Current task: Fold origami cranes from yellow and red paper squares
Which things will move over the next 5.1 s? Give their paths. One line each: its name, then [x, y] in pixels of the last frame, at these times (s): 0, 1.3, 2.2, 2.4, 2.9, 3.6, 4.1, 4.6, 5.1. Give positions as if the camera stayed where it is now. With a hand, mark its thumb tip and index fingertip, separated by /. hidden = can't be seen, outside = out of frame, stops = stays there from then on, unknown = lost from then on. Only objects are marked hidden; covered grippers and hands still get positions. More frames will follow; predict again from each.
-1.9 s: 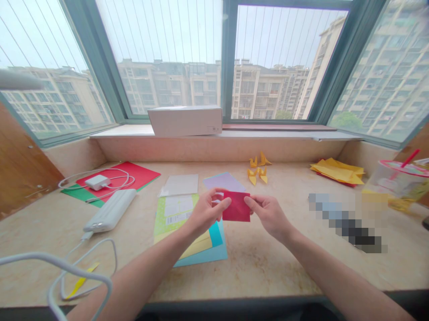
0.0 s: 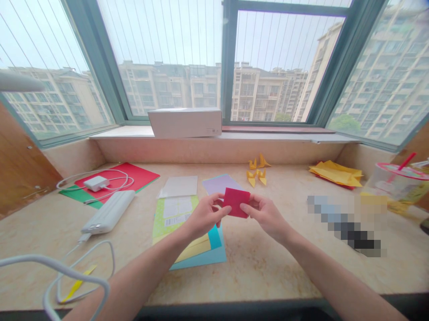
folded red origami paper: [237, 202] [235, 199] [235, 201] [233, 205] [226, 218] [228, 201] [231, 202] [234, 210] [235, 208]
left hand: [234, 208]/[232, 202] [229, 200]/[228, 195] [229, 202]/[228, 192] [226, 197]/[225, 189] [225, 204]/[225, 195] [225, 195]/[221, 186] [236, 208]/[238, 203] [235, 211]/[236, 205] [234, 209]/[230, 189]
right hand: [240, 206]/[237, 201] [242, 203]/[239, 199] [242, 205]/[239, 204] [244, 203]/[235, 205] [242, 217]/[233, 217] [241, 213]/[237, 214] [243, 209]/[238, 211] [243, 212]/[239, 215] [241, 211]/[235, 201]

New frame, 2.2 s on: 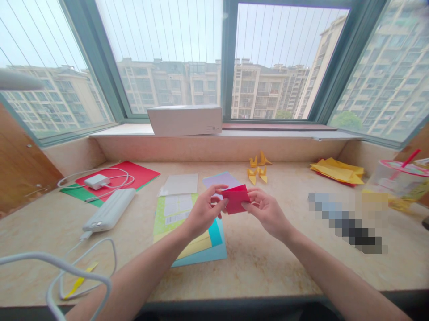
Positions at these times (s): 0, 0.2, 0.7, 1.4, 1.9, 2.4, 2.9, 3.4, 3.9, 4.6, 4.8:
folded red origami paper: [235, 199] [234, 203] [226, 216] [229, 199] [232, 200] [235, 208] [235, 206] [235, 204] [234, 206] [235, 205] [238, 206]
left hand: [230, 199]/[228, 190] [227, 195]/[225, 187] [226, 202]/[225, 192] [225, 193]/[222, 184] [236, 206]/[238, 200] [236, 208]/[237, 202] [235, 207]/[230, 187] [236, 210]/[238, 202] [236, 205]/[239, 206] [237, 209]/[238, 204] [239, 210]/[239, 208]
right hand: [243, 203]/[239, 202] [245, 201]/[236, 203] [243, 214]/[233, 215] [241, 210]/[237, 211] [243, 206]/[239, 209] [243, 209]/[240, 212] [242, 209]/[236, 198] [240, 212]/[236, 202] [241, 212]/[236, 197] [243, 209]/[238, 204] [245, 202]/[241, 195]

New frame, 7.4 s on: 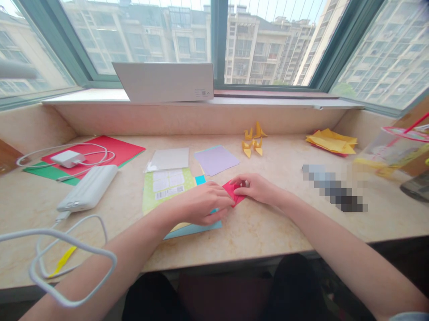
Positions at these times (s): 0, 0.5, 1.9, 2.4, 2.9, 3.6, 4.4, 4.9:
folded red origami paper: [233, 191] [235, 190] [235, 191] [235, 191] [236, 191] [235, 191] [235, 194] [239, 199]
left hand: [225, 212]/[234, 213] [228, 214]/[241, 210] [219, 213]/[236, 213] [222, 214]/[236, 215] [222, 213]/[236, 215] [223, 214]/[236, 214] [235, 220]/[226, 217] [235, 209]/[225, 202]
right hand: [235, 192]/[228, 188] [236, 189]/[229, 186] [237, 187]/[233, 186] [238, 182]/[234, 180] [241, 182]/[238, 181] [240, 183]/[240, 182] [238, 198]/[233, 201] [235, 199]/[238, 203]

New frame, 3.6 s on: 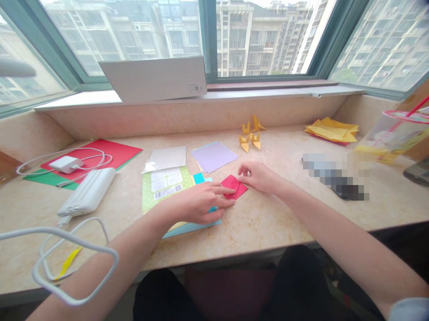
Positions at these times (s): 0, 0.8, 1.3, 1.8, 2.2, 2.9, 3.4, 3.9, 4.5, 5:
folded red origami paper: [234, 187] [233, 190] [238, 195] [241, 192] [230, 191] [232, 190] [233, 190] [234, 189] [235, 193] [235, 195]
left hand: [221, 211]/[235, 210] [234, 217]/[225, 214] [234, 206]/[224, 199] [235, 199]/[229, 203] [221, 189]/[218, 192] [231, 208]/[230, 199] stops
right hand: [238, 178]/[239, 177] [237, 194]/[232, 197] [234, 195]/[238, 199] [238, 194]/[240, 199] [228, 191]/[222, 188] [233, 192]/[231, 190] [238, 187]/[237, 185] [239, 183]/[240, 183] [235, 186]/[235, 183] [232, 186]/[233, 186]

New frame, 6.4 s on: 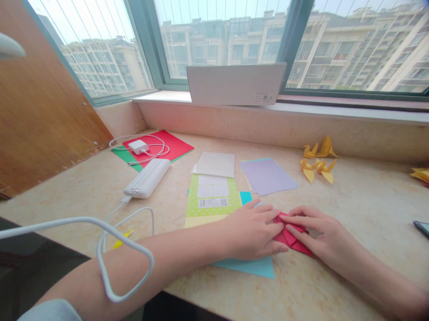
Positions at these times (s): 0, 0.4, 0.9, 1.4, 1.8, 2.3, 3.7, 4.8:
left hand: [290, 253]/[281, 231] [289, 251]/[284, 230] [290, 256]/[284, 229] [287, 244]/[281, 223] [281, 234]/[282, 221] [281, 238]/[283, 222] [282, 251]/[294, 235] [292, 257]/[298, 240]
right hand: [289, 226]/[278, 221] [292, 228]/[275, 219] [293, 231]/[277, 224] [290, 234]/[278, 228] [291, 235]/[279, 228] [302, 239]/[288, 235] [317, 251]/[288, 235] [306, 248]/[292, 243]

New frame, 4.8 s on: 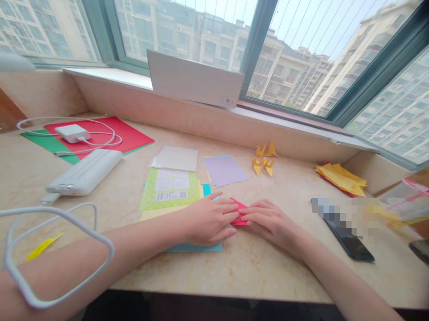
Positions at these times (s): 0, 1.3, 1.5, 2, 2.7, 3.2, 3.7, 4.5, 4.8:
folded red origami paper: [239, 212] [237, 210] [239, 210] [238, 209] [239, 210] [240, 210] [237, 211] [238, 196] [240, 193]
left hand: [237, 235]/[243, 221] [232, 241]/[241, 230] [231, 240]/[247, 227] [232, 241]/[246, 223] [232, 243]/[246, 222] [234, 237]/[247, 223] unknown
right hand: [248, 227]/[239, 225] [246, 217]/[242, 223] [248, 221]/[242, 226] [243, 214]/[247, 218] [248, 218]/[248, 220] [254, 227]/[245, 226] [246, 220]/[244, 222] [241, 185]/[239, 191] [241, 190]/[238, 185]

